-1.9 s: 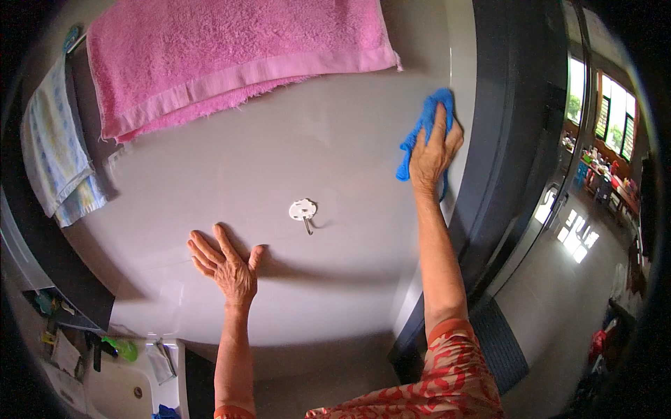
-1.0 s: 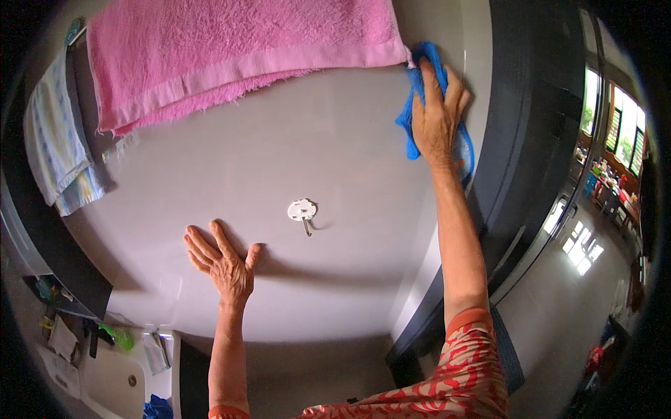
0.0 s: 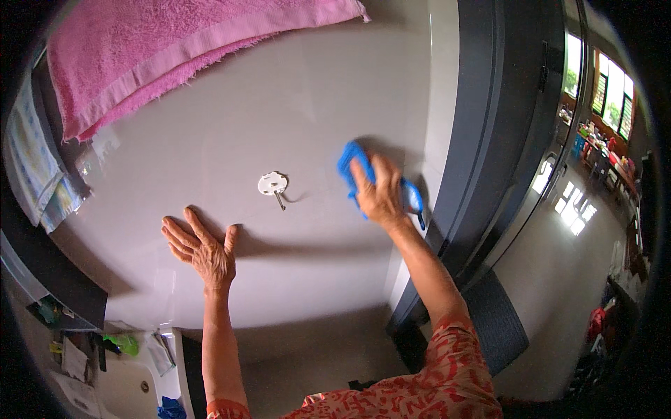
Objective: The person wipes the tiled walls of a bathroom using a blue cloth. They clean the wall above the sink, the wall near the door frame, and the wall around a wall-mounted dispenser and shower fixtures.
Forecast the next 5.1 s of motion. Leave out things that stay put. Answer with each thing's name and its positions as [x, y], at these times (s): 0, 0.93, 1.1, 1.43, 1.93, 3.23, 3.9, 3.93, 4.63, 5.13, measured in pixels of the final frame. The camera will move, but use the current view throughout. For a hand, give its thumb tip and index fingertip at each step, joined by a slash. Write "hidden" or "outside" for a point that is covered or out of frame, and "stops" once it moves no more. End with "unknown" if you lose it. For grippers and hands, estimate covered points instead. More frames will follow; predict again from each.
blue cleaning cloth with patterned patch: [371, 178] [322, 225] [302, 248] [361, 191] [314, 111] [176, 167] [134, 162] [129, 156] [214, 255] [176, 180]
right hand: [360, 177]/[353, 160] [299, 236]/[305, 216] [282, 263]/[267, 256] [353, 194]/[351, 176] [304, 117]/[290, 80] [169, 176]/[142, 156] [127, 164]/[102, 153] [122, 159]/[98, 147] [201, 277]/[191, 270] [165, 184]/[134, 177]

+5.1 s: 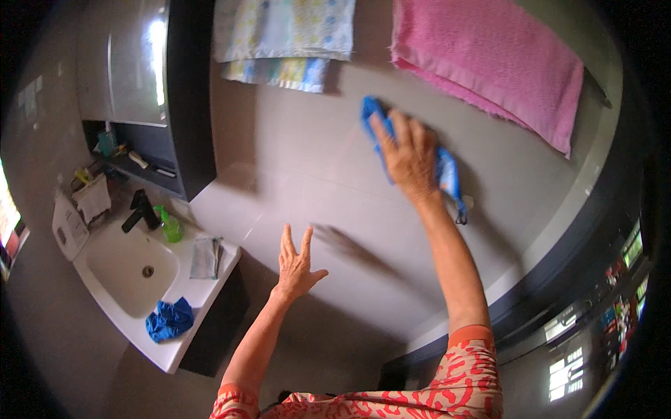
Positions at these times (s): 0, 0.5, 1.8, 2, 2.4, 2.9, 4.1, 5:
blue cleaning cloth with patterned patch: [409, 152] [361, 175] [303, 209] [300, 183] [265, 118] [263, 190] [391, 142] [279, 224]
left hand: [323, 274]/[309, 227] [326, 285]/[310, 243] [297, 256]/[276, 213] [297, 259]/[277, 211] [292, 262]/[273, 213] [289, 264]/[267, 228] [316, 294]/[308, 269] [267, 304]/[260, 285]
right hand: [390, 145]/[378, 121] [339, 174]/[327, 158] [285, 217]/[281, 211] [278, 191]/[267, 183] [245, 118]/[236, 104] [246, 198]/[241, 188] [375, 140]/[399, 114] [260, 225]/[260, 213]

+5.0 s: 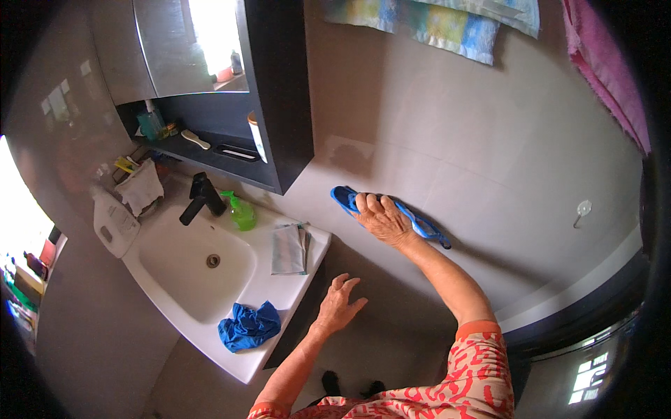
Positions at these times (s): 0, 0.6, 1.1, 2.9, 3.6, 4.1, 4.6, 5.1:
blue cleaning cloth with patterned patch: [384, 209] [359, 149] [346, 217] [597, 207] [574, 267] [602, 210] [642, 187] [572, 232]
left hand: [364, 300]/[356, 278] [317, 299]/[304, 276] [312, 303]/[298, 278] [434, 269]/[444, 239] [526, 224]/[529, 190] stops
right hand: [360, 210]/[362, 197] [355, 150]/[344, 128] [327, 218]/[329, 206] [592, 207]/[607, 201] [574, 267]/[587, 271] [594, 210]/[615, 202] unknown

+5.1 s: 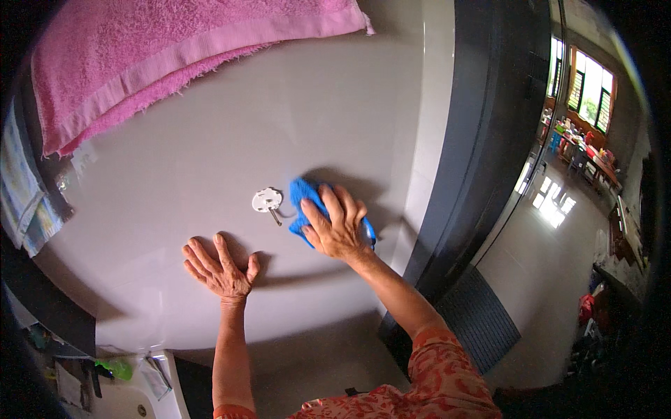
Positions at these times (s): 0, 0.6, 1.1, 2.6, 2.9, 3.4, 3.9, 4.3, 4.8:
blue cleaning cloth with patterned patch: [319, 209] [428, 122] [417, 199] [408, 238] [409, 228] [409, 215] [397, 252] [351, 196] [384, 230]
right hand: [307, 222]/[305, 197] [427, 123]/[433, 101] [413, 207]/[419, 190] [404, 246]/[407, 237] [411, 237]/[407, 225] [405, 229]/[407, 222] [401, 225]/[406, 209] [313, 213]/[318, 185] [360, 232]/[386, 217]

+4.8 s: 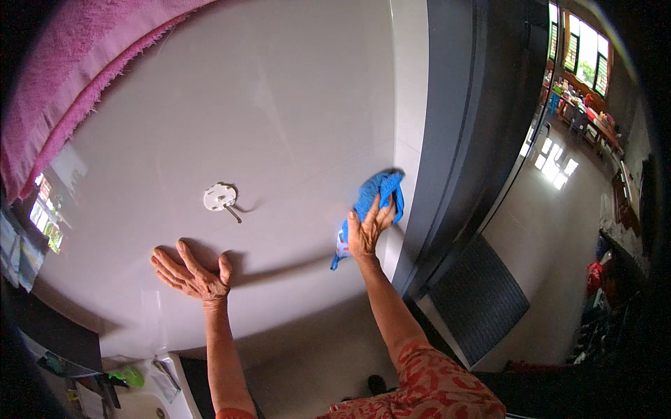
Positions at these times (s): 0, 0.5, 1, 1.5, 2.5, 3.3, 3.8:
blue cleaning cloth with patterned patch: [373, 206] [343, 210] [339, 168] [286, 212] [369, 249] [224, 227] [263, 271]
left hand: [223, 254]/[176, 242] [227, 251]/[181, 238] [229, 251]/[183, 236] [242, 262]/[187, 234] [231, 255]/[182, 235] [203, 302]/[160, 298] [217, 308]/[165, 297]
right hand: [347, 212]/[374, 192] [312, 221]/[342, 194] [318, 182]/[324, 155] [260, 234]/[263, 212] [370, 239]/[388, 238] [223, 259]/[211, 255] [262, 290]/[257, 287]

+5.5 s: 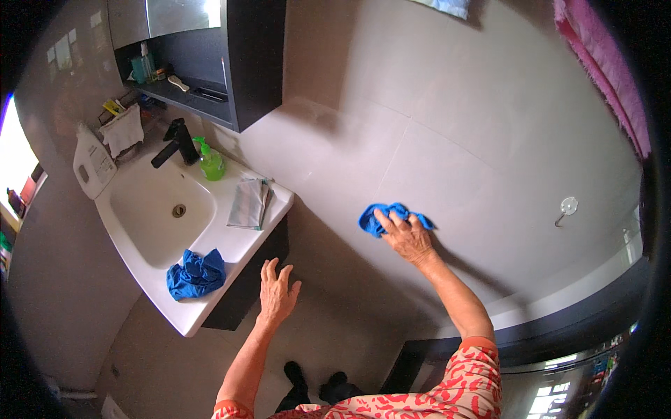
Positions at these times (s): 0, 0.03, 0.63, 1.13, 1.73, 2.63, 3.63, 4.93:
blue cleaning cloth with patterned patch: [390, 219] [394, 207] [364, 182] [345, 236] [344, 165] [355, 222] [354, 233] [465, 234]
left hand: [296, 285]/[289, 267] [293, 283]/[285, 264] [265, 261]/[260, 241] [272, 263]/[261, 239] [272, 262]/[261, 237] [268, 261]/[261, 235] [213, 270]/[212, 250] [369, 273]/[380, 253]
right hand: [389, 231]/[388, 227] [390, 223]/[390, 219] [353, 197]/[352, 180] [341, 242]/[338, 232] [329, 179]/[332, 165] [349, 233]/[347, 219] [344, 239]/[341, 228] [445, 236]/[453, 231]

